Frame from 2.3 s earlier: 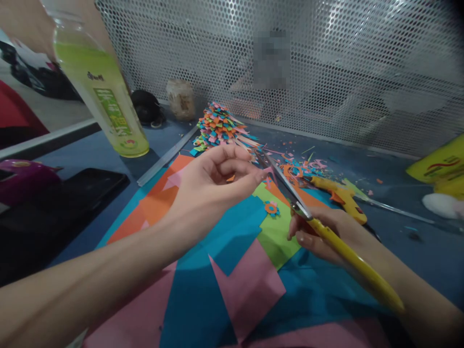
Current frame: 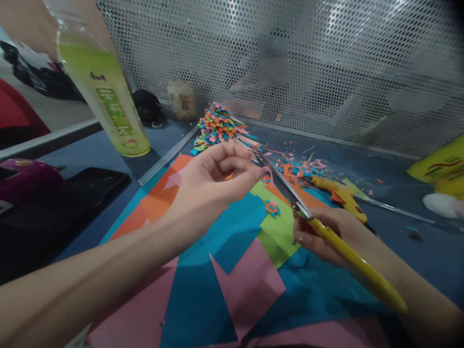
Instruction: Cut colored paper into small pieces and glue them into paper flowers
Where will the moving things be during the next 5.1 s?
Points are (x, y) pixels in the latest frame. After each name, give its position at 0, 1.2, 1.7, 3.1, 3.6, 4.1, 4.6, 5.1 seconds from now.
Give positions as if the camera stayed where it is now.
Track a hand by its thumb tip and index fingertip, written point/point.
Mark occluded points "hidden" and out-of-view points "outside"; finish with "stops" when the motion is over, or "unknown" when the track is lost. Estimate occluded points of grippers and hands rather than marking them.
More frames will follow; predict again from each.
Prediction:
left hand: (267, 171)/(253, 161) (260, 171)/(249, 152) (256, 166)/(243, 146) (263, 173)/(252, 156) (263, 171)/(252, 156) (261, 167)/(248, 150) stops

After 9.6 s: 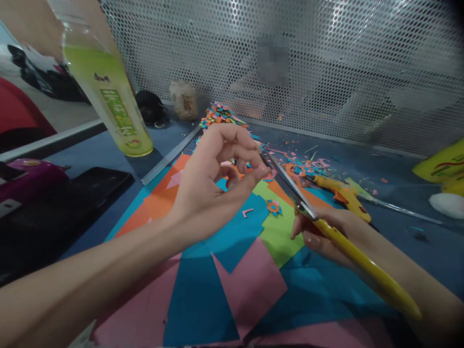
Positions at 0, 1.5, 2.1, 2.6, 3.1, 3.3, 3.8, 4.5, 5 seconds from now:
yellow and red handled scissors: (315, 219) (300, 211) stops
small pink paper piece: (271, 171) (250, 167) (248, 166) (244, 158) (257, 159) (265, 169) (275, 179) (283, 184) (281, 188)
L-shaped pink paper offcut: (246, 212) hidden hidden (286, 145) hidden hidden hidden hidden hidden
left hand: (267, 171)/(255, 151) (250, 166)/(240, 158) (251, 167)/(242, 157) (246, 155)/(234, 152) (253, 158)/(238, 156) (259, 164)/(244, 161) (271, 179)/(256, 168) (275, 184)/(264, 163) (277, 187)/(268, 170)
right hand: (291, 239)/(295, 241) (241, 215)/(237, 200) (236, 210)/(229, 212) (284, 149)/(281, 148) (270, 160)/(263, 165) (267, 175)/(257, 178) (278, 182)/(275, 188) (295, 180)/(288, 190) (291, 188)/(289, 195)

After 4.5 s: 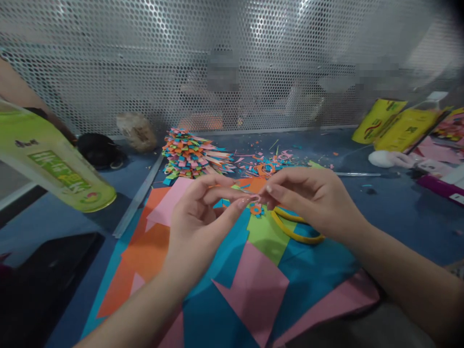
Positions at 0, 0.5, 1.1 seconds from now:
left hand: (248, 200)/(233, 185) (251, 202)/(239, 188) (256, 203)/(256, 226)

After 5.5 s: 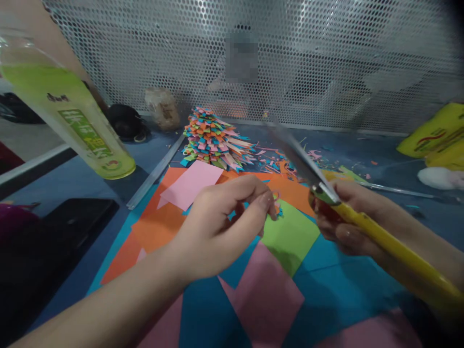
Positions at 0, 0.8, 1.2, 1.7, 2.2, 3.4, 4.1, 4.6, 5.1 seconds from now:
yellow and red handled scissors: hidden (337, 205) (341, 200) (341, 202) (340, 204) (332, 204) (307, 203) (300, 201) (304, 195)
small pink paper piece: (275, 197) (302, 229) (301, 226) (301, 225) (300, 224) (297, 219) (290, 216) (284, 216) (289, 213)
left hand: (266, 198)/(272, 221) (294, 231)/(290, 255) (299, 233)/(291, 251) (300, 231)/(292, 242) (294, 229)/(287, 245) (292, 223)/(287, 233) (289, 217)/(286, 204) (288, 218)/(281, 207) (296, 221)/(284, 205)

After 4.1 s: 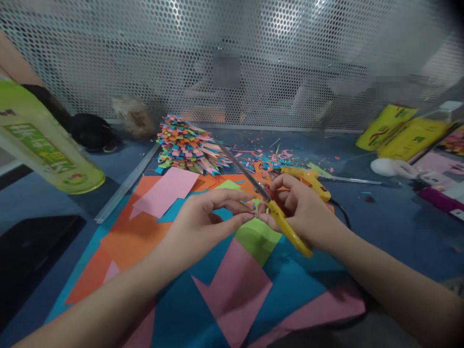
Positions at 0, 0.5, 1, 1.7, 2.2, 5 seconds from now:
yellow and red handled scissors: (268, 201) (263, 200) (267, 194) (277, 187) (272, 213) hidden
small pink paper piece: (254, 215) (251, 215) (254, 212) (236, 188) (219, 179) (216, 181)
left hand: (253, 216)/(253, 204) (253, 216)/(249, 207) (259, 218)/(252, 205) (234, 191)/(232, 192) (219, 179)/(203, 168) (217, 182)/(203, 175)
right hand: (253, 226)/(273, 196) (251, 226)/(270, 196) (252, 218)/(270, 193) (257, 211)/(269, 196) (257, 238)/(265, 222) unknown

